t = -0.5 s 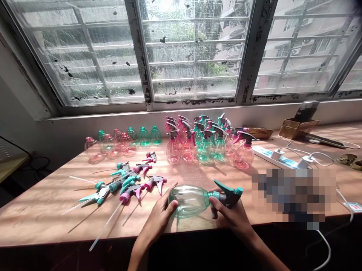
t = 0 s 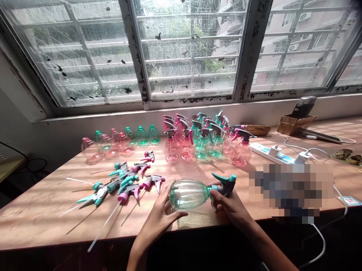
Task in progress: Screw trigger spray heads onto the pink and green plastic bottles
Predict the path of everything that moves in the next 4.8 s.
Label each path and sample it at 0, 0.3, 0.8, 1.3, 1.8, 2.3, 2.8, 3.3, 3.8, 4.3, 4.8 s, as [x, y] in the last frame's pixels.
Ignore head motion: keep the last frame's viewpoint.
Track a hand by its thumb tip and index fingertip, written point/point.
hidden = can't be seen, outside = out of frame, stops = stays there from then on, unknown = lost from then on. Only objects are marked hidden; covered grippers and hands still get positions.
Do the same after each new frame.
left hand: [186, 212]/[177, 181] [183, 208]/[170, 177] [183, 208]/[170, 177] [186, 214]/[173, 179] [186, 209]/[177, 179] [185, 209]/[177, 181] [185, 211]/[176, 181] [186, 212]/[173, 178] stops
right hand: [210, 190]/[210, 188] [209, 191]/[209, 192] [209, 192]/[211, 195] [210, 191]/[211, 195] [210, 191]/[210, 192] [210, 192]/[211, 192] [209, 192]/[210, 192] [210, 191]/[212, 194] [212, 189]/[214, 193] stops

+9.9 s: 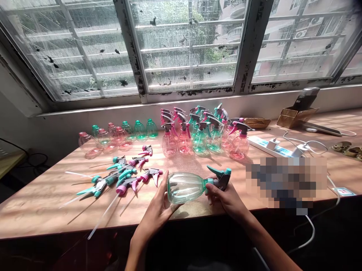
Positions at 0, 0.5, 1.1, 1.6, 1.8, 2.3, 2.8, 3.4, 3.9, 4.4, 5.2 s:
green plastic bottle: [186, 187] [187, 188] [186, 188] [186, 188] [186, 188] [186, 188] [186, 188] [184, 187] [178, 188] [179, 186] [183, 193]
teal and grey spray head: [221, 179] [221, 179] [220, 179] [220, 179] [220, 179] [220, 179] [220, 179] [218, 180] [211, 181] [211, 181] [216, 179]
left hand: [180, 201]/[166, 172] [182, 203]/[168, 172] [182, 202]/[168, 172] [182, 203]/[170, 173] [181, 202]/[167, 172] [182, 203]/[169, 172] [182, 203]/[169, 173] [181, 203]/[169, 172] [169, 197]/[163, 176] [176, 192]/[172, 172] [174, 207]/[167, 176]
right hand: [206, 184]/[207, 182] [207, 183]/[208, 182] [207, 184]/[206, 183] [206, 184]/[207, 183] [207, 184]/[207, 182] [206, 184]/[206, 184] [206, 185]/[206, 183] [204, 183]/[202, 182] [198, 182]/[199, 186] [199, 182]/[199, 183] [202, 182]/[204, 185]

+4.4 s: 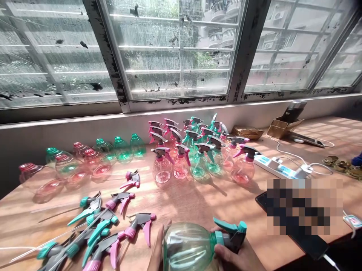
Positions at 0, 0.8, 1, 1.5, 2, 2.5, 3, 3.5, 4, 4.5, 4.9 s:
green plastic bottle: [188, 247] [197, 267] [191, 254] [192, 257] [195, 260] [192, 261] [192, 264] [191, 266] [191, 267] outside outside
teal and grey spray head: [232, 237] [239, 237] [227, 225] [232, 230] [237, 234] [236, 235] [236, 237] [236, 244] [236, 244] [239, 248] [241, 251]
left hand: [186, 264]/[173, 215] outside/[169, 232] outside/[165, 230] outside/[165, 231] outside/[166, 234] outside/[160, 234] outside/[163, 234] outside/[163, 239] outside/[161, 239] outside/[165, 244] outside/[174, 250]
right hand: [218, 247]/[213, 234] [224, 248]/[221, 240] [215, 236]/[217, 239] [220, 242]/[219, 237] [222, 246]/[219, 234] [221, 253]/[215, 237] [223, 257]/[212, 233] [222, 267]/[221, 250] [221, 266]/[220, 250] [221, 270]/[218, 253] [222, 264]/[225, 260]

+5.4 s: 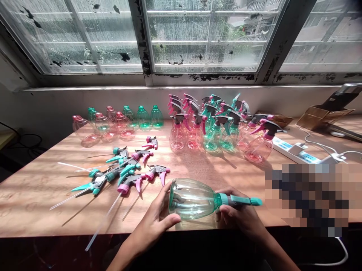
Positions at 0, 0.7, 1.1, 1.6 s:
green plastic bottle: [192, 199] [186, 207] [192, 208] [245, 152]
teal and grey spray head: [238, 201] [234, 215] [237, 206] [253, 129]
left hand: [177, 216]/[175, 180] [181, 231]/[175, 189] [190, 240]/[180, 191] [185, 220]/[180, 183]
right hand: [218, 204]/[216, 198] [213, 220]/[211, 208] [219, 209]/[220, 201] [245, 135]/[255, 140]

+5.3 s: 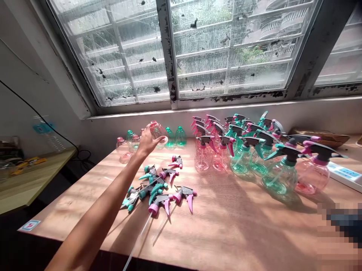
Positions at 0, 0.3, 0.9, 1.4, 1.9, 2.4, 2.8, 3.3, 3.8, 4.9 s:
pink plastic bottle: [157, 134] [154, 161] [192, 238] [204, 231] [221, 227] [222, 225] [221, 224] [220, 225] [220, 227] [222, 221]
pink and grey spray head: [185, 193] [185, 193] [256, 211] [275, 217] [261, 229] [267, 235] stops
left hand: [164, 138]/[154, 125] [163, 173]/[147, 143] [197, 251]/[189, 216] [209, 248]/[206, 212] [217, 235]/[220, 209] [224, 250]/[203, 197] [223, 247]/[197, 194] [221, 243]/[200, 197] [222, 254]/[193, 194] [215, 236]/[203, 199]

